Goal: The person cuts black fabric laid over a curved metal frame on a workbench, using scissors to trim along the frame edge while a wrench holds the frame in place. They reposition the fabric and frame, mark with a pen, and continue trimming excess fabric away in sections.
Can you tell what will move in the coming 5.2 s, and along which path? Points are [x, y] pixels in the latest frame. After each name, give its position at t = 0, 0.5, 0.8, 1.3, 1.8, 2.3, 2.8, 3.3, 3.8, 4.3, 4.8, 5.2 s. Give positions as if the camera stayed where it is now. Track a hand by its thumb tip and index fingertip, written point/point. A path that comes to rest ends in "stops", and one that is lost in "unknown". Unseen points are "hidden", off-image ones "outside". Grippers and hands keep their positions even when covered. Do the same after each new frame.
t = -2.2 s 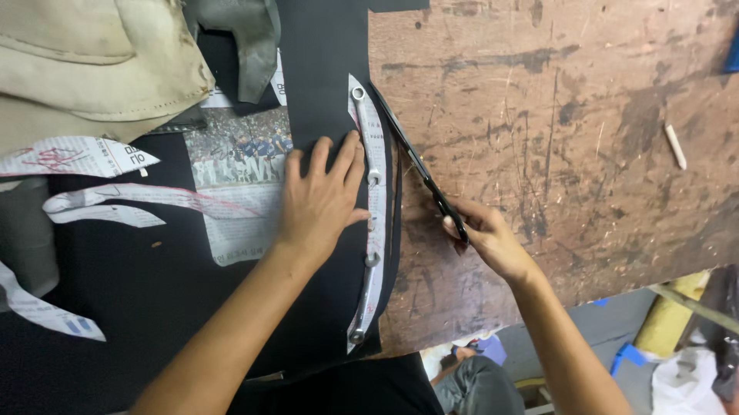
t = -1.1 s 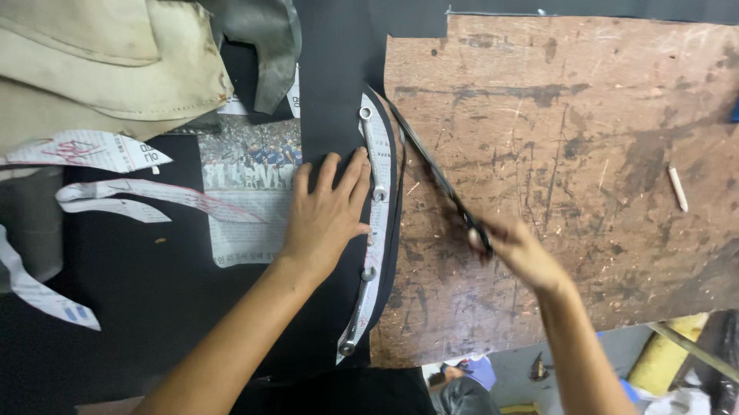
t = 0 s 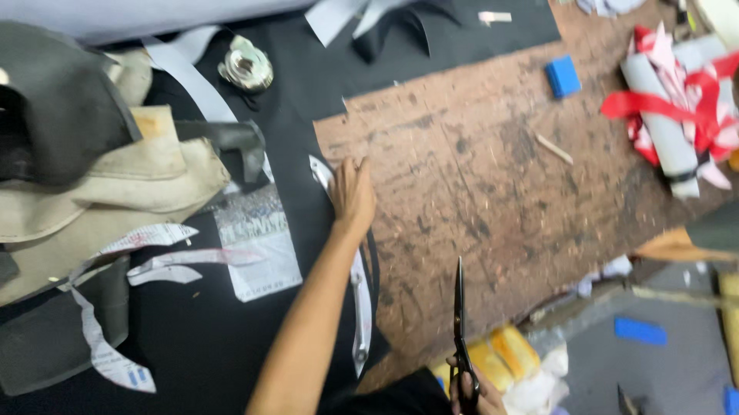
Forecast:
black-handled scissors: [460, 337] [431, 188] [381, 139] [371, 139] [373, 138] [397, 141] [442, 152] [452, 167] [461, 205] [426, 317] outside outside
thin black fabric offcut: [371, 244] [327, 168] [330, 165] [334, 164] [332, 163] [346, 174] [418, 270] outside outside hidden hidden hidden
left hand: [365, 183]/[367, 158] [353, 189]/[348, 171] [358, 182]/[356, 167] [361, 186]/[361, 172] [364, 184]/[363, 170] [370, 182]/[374, 172] [483, 253]/[486, 251] outside outside [327, 379]/[329, 342] [343, 356]/[355, 316] [337, 366]/[351, 323]
right hand: [466, 378]/[452, 362] [467, 193]/[448, 185] [416, 131]/[397, 134] [412, 128]/[390, 136] [411, 131]/[394, 135] [440, 133]/[414, 136] [475, 166]/[463, 170] [470, 194]/[468, 195] [470, 236]/[467, 237] [420, 362]/[418, 352] outside outside

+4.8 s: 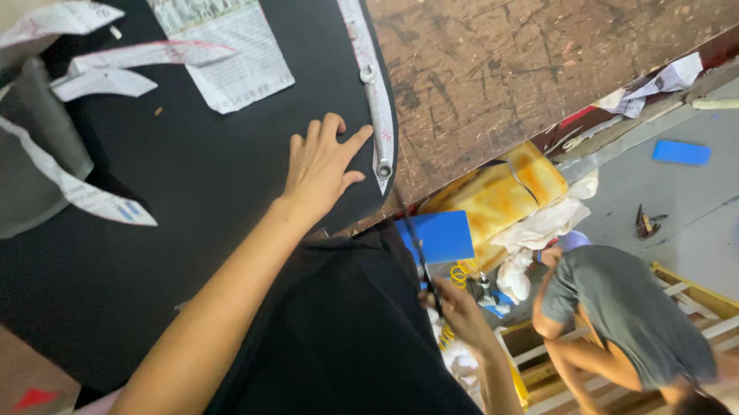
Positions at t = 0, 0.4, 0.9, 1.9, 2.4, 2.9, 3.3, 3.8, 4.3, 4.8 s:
black-handled scissors: [420, 256] [410, 272] [401, 268] [396, 247] [389, 249] [359, 248] [356, 247] [363, 243] [373, 227] [382, 219]
black fabric sheet with grey backing: [231, 167] [231, 167] [253, 170] [260, 167] [261, 165] [258, 159] stops
left hand: [359, 179]/[368, 129] [354, 190]/[364, 137] [350, 222]/[349, 213] [342, 224]/[340, 220] [324, 208]/[321, 204] [323, 209]/[319, 207] [324, 213]/[318, 208] [323, 213]/[318, 207] [323, 213]/[318, 210] [315, 212]/[315, 209]
right hand: [428, 297]/[423, 280] [419, 326]/[412, 304] [414, 321]/[404, 303] [410, 297]/[399, 280] [397, 303]/[392, 288] [352, 299]/[344, 284] [345, 298]/[341, 282] [355, 290]/[350, 275] [371, 279]/[365, 263] [383, 271]/[377, 255]

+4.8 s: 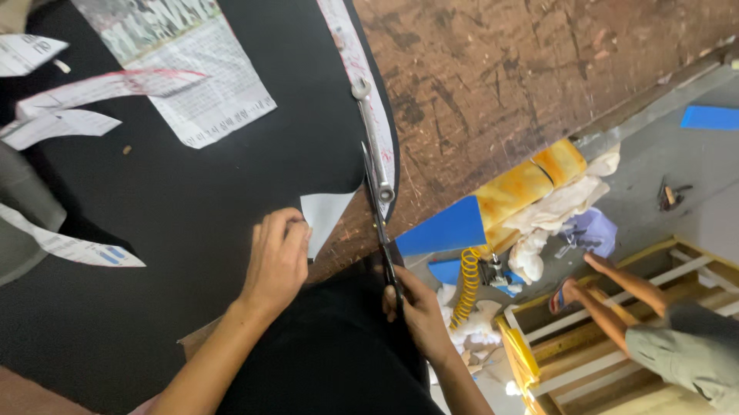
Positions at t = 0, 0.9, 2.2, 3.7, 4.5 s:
black-handled scissors: [382, 231] [381, 207] [377, 178] [367, 124] [361, 110]
black fabric sheet with grey backing: [242, 179] [250, 179] [260, 200] [244, 191] [233, 183]
left hand: [308, 234]/[307, 231] [296, 230]/[292, 229] [228, 219]/[222, 221] [181, 224]/[178, 230] [159, 235]/[155, 239]
right hand: [385, 289]/[379, 269] [395, 271]/[388, 248] [394, 233]/[387, 218] [386, 187]/[376, 174] [381, 166]/[371, 157]

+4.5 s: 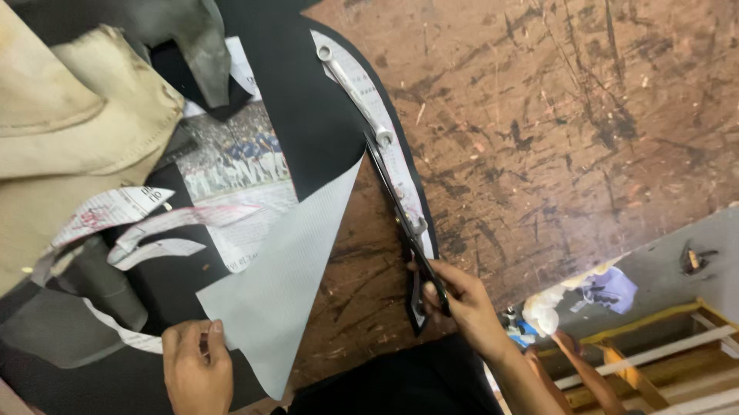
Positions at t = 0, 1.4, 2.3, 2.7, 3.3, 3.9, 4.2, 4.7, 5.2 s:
black-handled scissors: [408, 228] [411, 190] [418, 162] [421, 154] [379, 186] [363, 172] [353, 158] [347, 149] [344, 149]
black fabric sheet with grey backing: [283, 271] [261, 265] [256, 257] [247, 254] [212, 256] [221, 261] [211, 265] stops
left hand: [218, 324]/[214, 327] [195, 330]/[190, 331] [170, 332]/[168, 338] [160, 332]/[159, 342] [323, 188]/[284, 150] [306, 170]/[286, 144] [305, 173]/[285, 145] stops
right hand: [425, 287]/[413, 269] [443, 248]/[430, 230] [464, 219]/[453, 201] [471, 212]/[459, 192] [394, 248]/[385, 227] [373, 234]/[366, 215] [364, 225]/[354, 205] [356, 212]/[352, 196] [349, 205]/[344, 188]

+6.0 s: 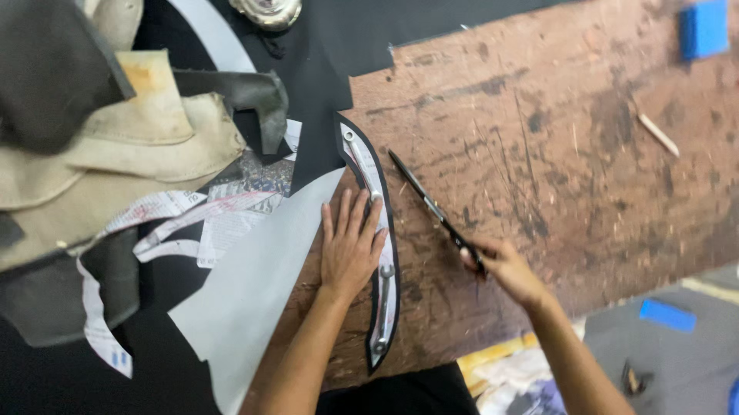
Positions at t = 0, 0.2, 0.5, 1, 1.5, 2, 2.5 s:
black-handled scissors: [436, 213] [426, 167] [413, 145] [413, 146] [414, 144] [468, 183] [473, 203]
left hand: [386, 231]/[378, 199] [384, 232]/[383, 204] [385, 235]/[385, 208] [387, 241]/[388, 212] [387, 242]/[387, 211] [389, 246]/[389, 218] [348, 190]/[368, 170]
right hand: [463, 256]/[457, 251] [461, 197]/[453, 190] [448, 169]/[440, 170] [451, 170]/[442, 173] [451, 168]/[441, 172] [495, 225]/[485, 219] [489, 256]/[492, 226]

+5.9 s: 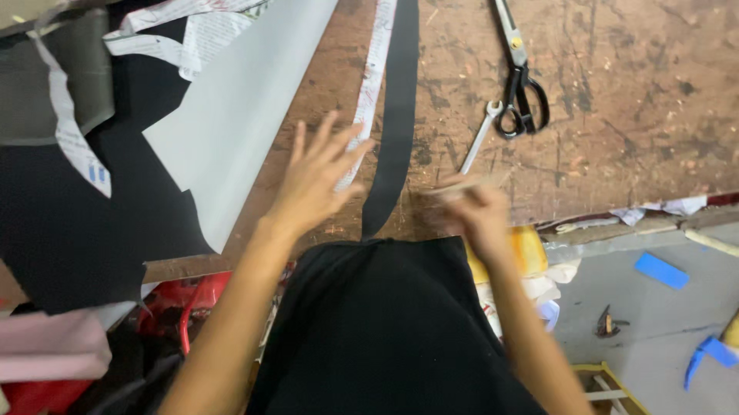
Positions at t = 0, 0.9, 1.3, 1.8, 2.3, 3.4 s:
white marking pencil: [462, 187] [426, 213] [416, 216] [408, 220] [414, 208] [424, 231]
long curved newspaper template: [375, 63] [372, 84] stops
left hand: [362, 192]/[370, 141] [323, 164]/[306, 111] [373, 227]/[394, 162] [376, 229]/[403, 163] [375, 230]/[405, 162] [308, 156]/[294, 105]
right hand: [455, 198]/[452, 189] [415, 207]/[410, 201] [406, 212]/[402, 205] [395, 212]/[392, 205] [399, 207]/[396, 201] [415, 223]/[405, 217]

